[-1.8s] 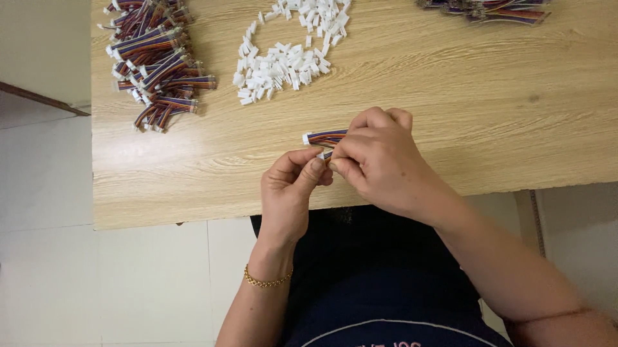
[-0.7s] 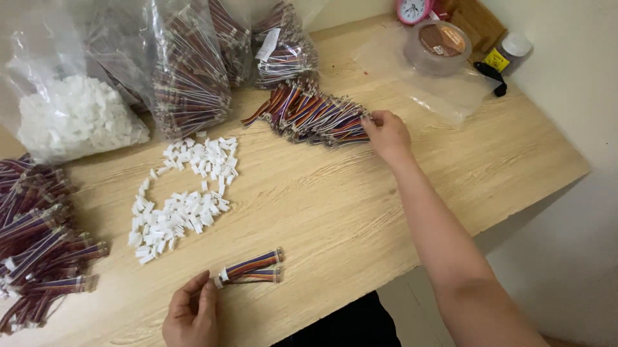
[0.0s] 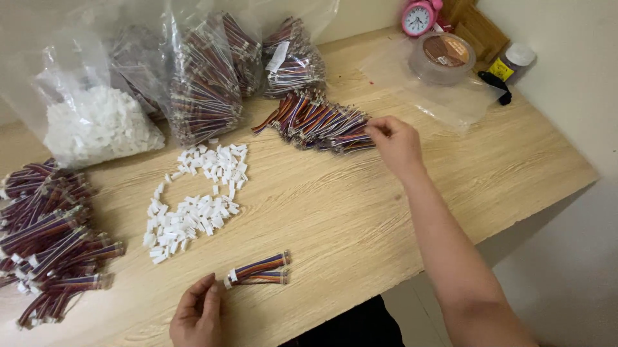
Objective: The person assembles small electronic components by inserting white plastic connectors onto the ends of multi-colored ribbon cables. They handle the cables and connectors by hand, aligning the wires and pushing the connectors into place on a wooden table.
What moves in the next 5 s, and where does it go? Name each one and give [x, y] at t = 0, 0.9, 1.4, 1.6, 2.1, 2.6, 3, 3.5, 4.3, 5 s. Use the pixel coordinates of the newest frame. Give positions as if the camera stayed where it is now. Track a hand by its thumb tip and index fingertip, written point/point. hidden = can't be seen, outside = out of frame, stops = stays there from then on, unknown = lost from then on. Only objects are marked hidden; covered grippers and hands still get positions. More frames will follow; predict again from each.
multi-colored ribbon cable: [355, 138] [273, 272] [265, 290] [268, 292] [271, 289] [279, 277] [276, 299] [276, 297] [266, 285] [276, 291]
left hand: [215, 284]/[211, 277] [264, 277]/[261, 275] [267, 292]/[276, 289] [269, 294]/[277, 292] [273, 293]/[280, 295] [265, 300]/[270, 298] [272, 307]/[276, 308] [266, 307]/[268, 314] [261, 277]/[265, 274] [256, 283]/[262, 278]
right hand: [367, 130]/[368, 125] [280, 254]/[273, 240] [267, 276]/[261, 265] [268, 277]/[262, 265] [275, 274]/[269, 266] [288, 258]/[287, 246] [277, 297]/[277, 290] [285, 291]/[285, 286] [262, 292]/[266, 297] [264, 288]/[267, 296]

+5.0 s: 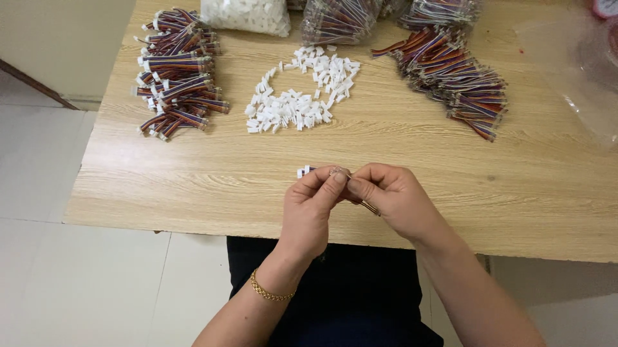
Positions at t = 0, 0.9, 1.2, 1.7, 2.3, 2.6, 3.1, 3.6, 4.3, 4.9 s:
multi-colored ribbon cable: [355, 190] [350, 191] [345, 185] [339, 177] [364, 166] [362, 164] [359, 165] [346, 180] [348, 186] [347, 187]
small white plastic connector: hidden hidden hidden hidden hidden hidden [319, 149] [321, 174] [323, 178] [322, 179]
left hand: [342, 175]/[348, 173] [344, 177]/[348, 177] [335, 173]/[341, 172] [332, 167]/[338, 168] [311, 121]/[313, 119] [315, 119]/[315, 121] [311, 146]/[315, 136] [312, 171]/[321, 160] [315, 174]/[324, 165] [314, 176]/[324, 165]
right hand: [347, 182]/[346, 190] [350, 188]/[348, 195] [341, 182]/[339, 188] [339, 175]/[337, 180] [357, 162]/[356, 167] [355, 161]/[353, 167] [351, 161]/[351, 167] [339, 181]/[341, 189] [340, 186]/[341, 192] [342, 187]/[343, 194]

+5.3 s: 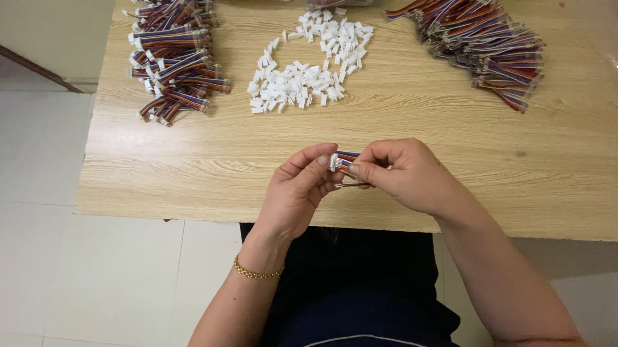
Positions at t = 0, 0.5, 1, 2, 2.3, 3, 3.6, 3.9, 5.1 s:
left hand: [324, 159]/[333, 147] [325, 160]/[332, 149] [328, 161]/[334, 149] [329, 164]/[335, 152] [329, 164]/[335, 152] [331, 163]/[337, 152] [331, 166]/[337, 153] [334, 167]/[338, 154] [338, 166]/[344, 152]
right hand: [355, 168]/[355, 175] [358, 168]/[358, 175] [361, 171]/[360, 178] [361, 172]/[362, 179] [362, 170]/[363, 180] [360, 170]/[364, 180] stops

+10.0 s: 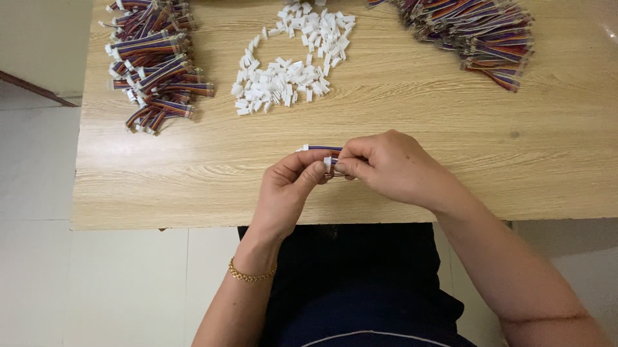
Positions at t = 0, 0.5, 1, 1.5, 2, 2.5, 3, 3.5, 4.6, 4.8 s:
multi-colored ribbon cable: [351, 166] [350, 177] [357, 142] [346, 151] [340, 148] [351, 157] [340, 162] [341, 158] [346, 156] [346, 156]
small white plastic connector: [327, 162] [335, 176] [324, 132] [314, 140] [310, 140] [325, 147] [317, 153] [317, 155] [324, 156] [324, 156]
left hand: [327, 162]/[330, 150] [333, 173]/[337, 164] [298, 143]/[312, 134] [313, 152]/[319, 152] [312, 152]/[316, 152] [305, 152]/[315, 149] [313, 154]/[319, 146] [314, 158]/[317, 148] [319, 157]/[325, 149] [319, 160]/[324, 149]
right hand: [344, 165]/[348, 175] [342, 176]/[354, 181] [361, 150]/[360, 156] [349, 161]/[351, 166] [344, 151]/[341, 144] [341, 163]/[344, 166] [333, 182]/[336, 184] [342, 165]/[347, 173] [344, 162]/[347, 168] [343, 162]/[350, 168]

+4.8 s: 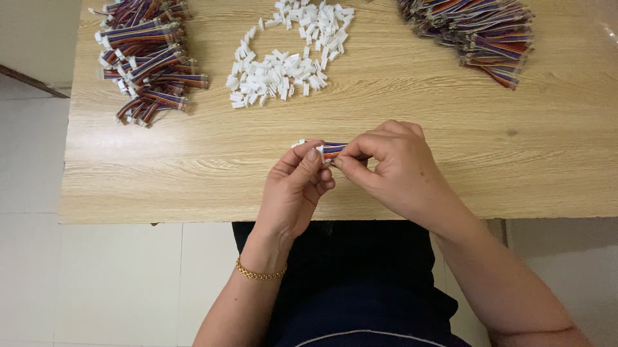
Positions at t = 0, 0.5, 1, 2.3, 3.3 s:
small white plastic connector: [320, 152] [321, 152] [321, 152] [326, 154] [308, 140]
left hand: [315, 156]/[320, 145] [317, 155]/[322, 147] [318, 156]/[320, 147] [327, 155]/[327, 147] [316, 144]/[310, 127]
right hand: [340, 158]/[346, 164] [341, 161]/[347, 168] [340, 160]/[347, 168] [339, 162]/[346, 171] [531, 70]/[538, 48]

